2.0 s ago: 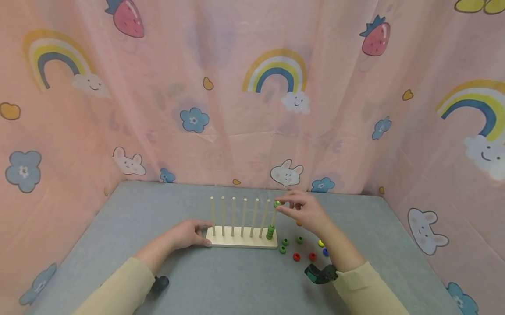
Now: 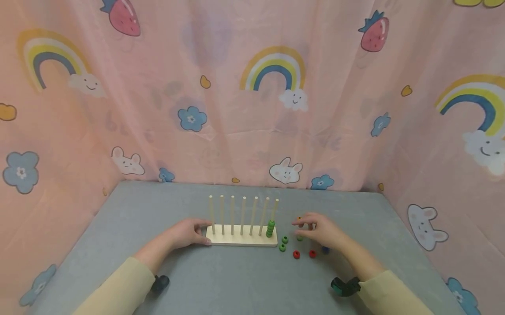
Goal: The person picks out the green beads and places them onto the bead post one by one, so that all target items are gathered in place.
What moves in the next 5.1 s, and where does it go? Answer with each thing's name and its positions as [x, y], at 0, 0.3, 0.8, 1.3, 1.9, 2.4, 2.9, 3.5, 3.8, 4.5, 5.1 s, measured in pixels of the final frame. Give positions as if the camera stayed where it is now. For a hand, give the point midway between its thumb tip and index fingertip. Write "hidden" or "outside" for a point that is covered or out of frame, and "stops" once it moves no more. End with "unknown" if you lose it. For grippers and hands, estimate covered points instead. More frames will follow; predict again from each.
green bead: [300, 238] [300, 238] [300, 238] [300, 236] [301, 232] [297, 221] [290, 207] [283, 197] [280, 198] [277, 202] [273, 215]
right hand: [300, 228] [308, 231] [308, 236] [306, 238] [306, 234] [302, 223] [296, 208] [289, 199] [286, 199] [282, 203] [281, 217]

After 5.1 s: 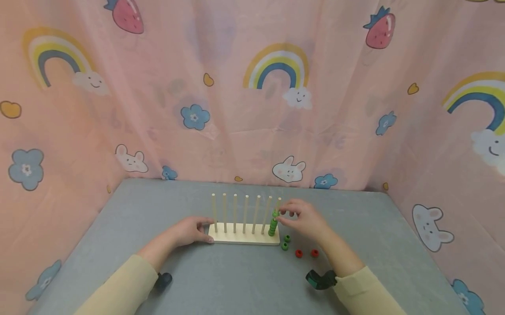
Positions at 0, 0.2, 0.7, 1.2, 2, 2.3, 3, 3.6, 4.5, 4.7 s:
green bead: [287, 239] [287, 239] [287, 239] [287, 239] [287, 237] [287, 237] [289, 229] [288, 219] [287, 198] [286, 196]
right hand: [283, 216] [281, 219] [283, 220] [293, 231] [294, 239] [294, 239] [294, 232] [294, 219] [293, 198] [290, 197]

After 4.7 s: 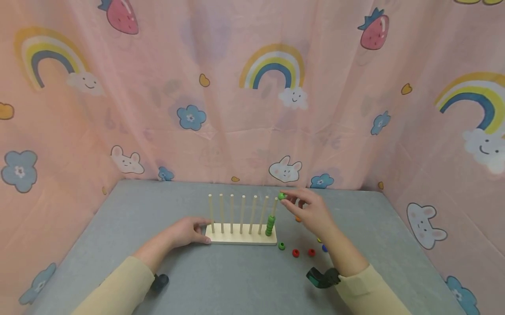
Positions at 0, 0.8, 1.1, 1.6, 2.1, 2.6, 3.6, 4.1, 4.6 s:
green bead: [282, 196] [276, 199] [274, 203] [273, 214] stops
green bead: [282, 246] [282, 246] [282, 246] [282, 246] [282, 246] [282, 246] [281, 246] [281, 244] [285, 233]
right hand: [287, 197] [281, 200] [280, 204] [280, 215] [280, 217] [285, 230] [286, 246] [287, 244] [289, 236]

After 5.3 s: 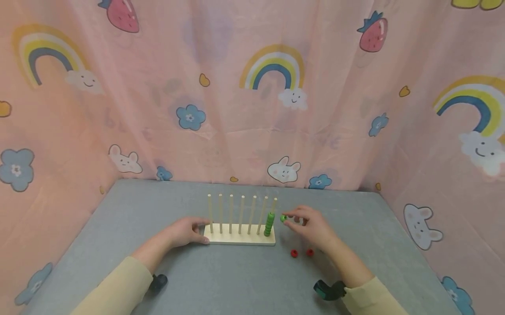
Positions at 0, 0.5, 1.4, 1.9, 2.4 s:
green bead: [284, 218] [283, 201] [275, 198] [274, 202] [272, 211]
right hand: [289, 218] [289, 201] [282, 199] [280, 202] [279, 212]

